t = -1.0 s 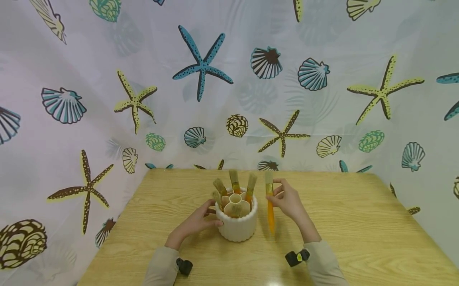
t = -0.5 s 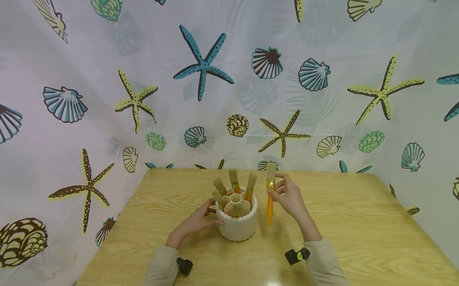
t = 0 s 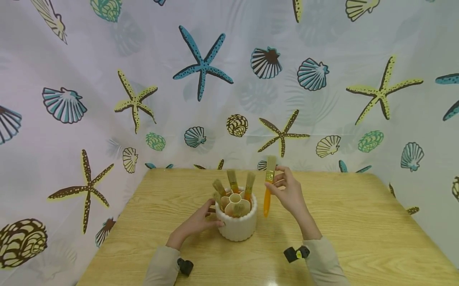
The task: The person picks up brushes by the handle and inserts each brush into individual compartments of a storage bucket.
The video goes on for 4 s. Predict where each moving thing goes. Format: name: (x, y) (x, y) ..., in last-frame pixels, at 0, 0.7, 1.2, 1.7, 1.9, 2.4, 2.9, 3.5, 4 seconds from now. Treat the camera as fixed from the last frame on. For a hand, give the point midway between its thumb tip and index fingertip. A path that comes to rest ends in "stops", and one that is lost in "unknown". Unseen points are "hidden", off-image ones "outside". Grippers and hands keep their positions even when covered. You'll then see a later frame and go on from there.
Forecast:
orange-handled paintbrush: (269, 186) (266, 179) (263, 179) (259, 181) (257, 182) (255, 184) (253, 186) (252, 189) (251, 190)
right hand: (269, 174) (267, 169) (265, 169) (260, 172) (259, 172) (257, 175) (255, 177) (252, 180) (252, 183)

